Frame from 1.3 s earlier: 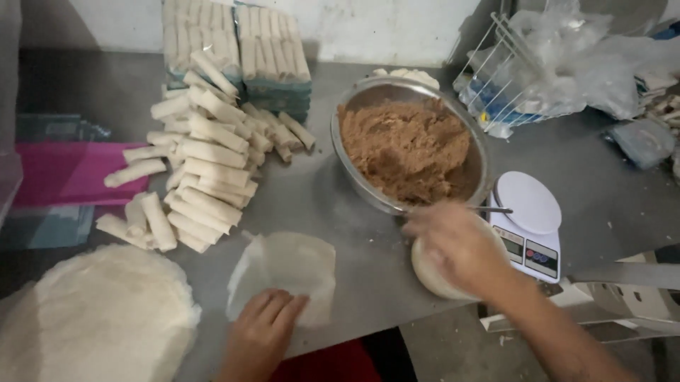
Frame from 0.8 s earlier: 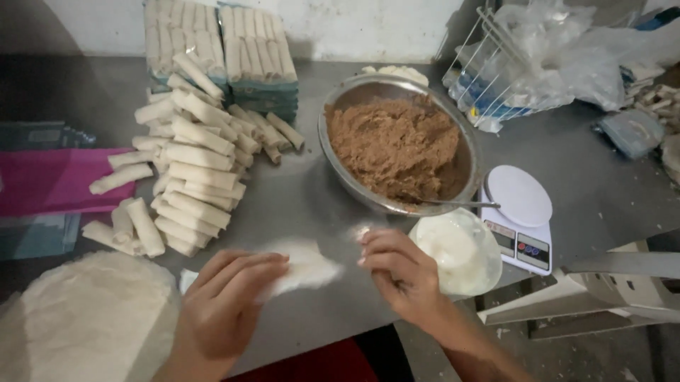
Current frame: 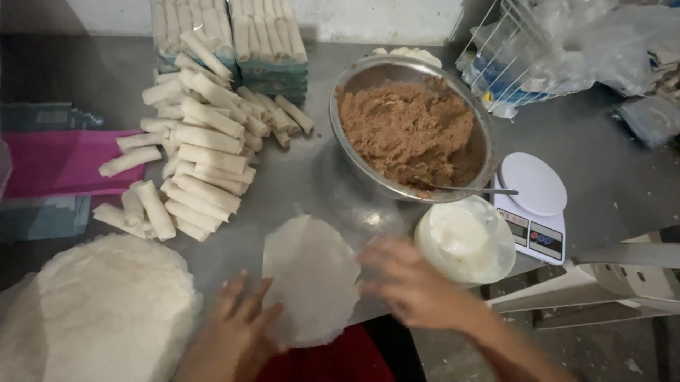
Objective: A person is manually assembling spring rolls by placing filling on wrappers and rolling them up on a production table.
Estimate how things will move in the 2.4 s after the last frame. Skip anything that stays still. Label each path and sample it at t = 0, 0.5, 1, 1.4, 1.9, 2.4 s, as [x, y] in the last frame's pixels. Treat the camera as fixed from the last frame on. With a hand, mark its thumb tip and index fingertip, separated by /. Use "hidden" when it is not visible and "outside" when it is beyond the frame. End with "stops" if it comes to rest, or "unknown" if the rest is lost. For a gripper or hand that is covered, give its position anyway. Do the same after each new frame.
thin round spring roll wrapper: [308, 280] [308, 289] [299, 273] [300, 264] [303, 274] [303, 274]
metal fork: [470, 190] [462, 150] [443, 165] [341, 294] [352, 293] [344, 272]
dollop of brown filling: hidden hidden [409, 167] [310, 297] stops
left hand: [283, 348]/[286, 306] [286, 253]/[275, 245] [316, 339]/[320, 318] [312, 317]/[309, 305] [314, 340]/[310, 332] [317, 334]/[311, 337]
right hand: [391, 284]/[363, 282] [503, 170]/[499, 170] [463, 166]/[455, 167] [385, 295]/[354, 290] [397, 286]/[366, 289] [379, 274]/[370, 270]

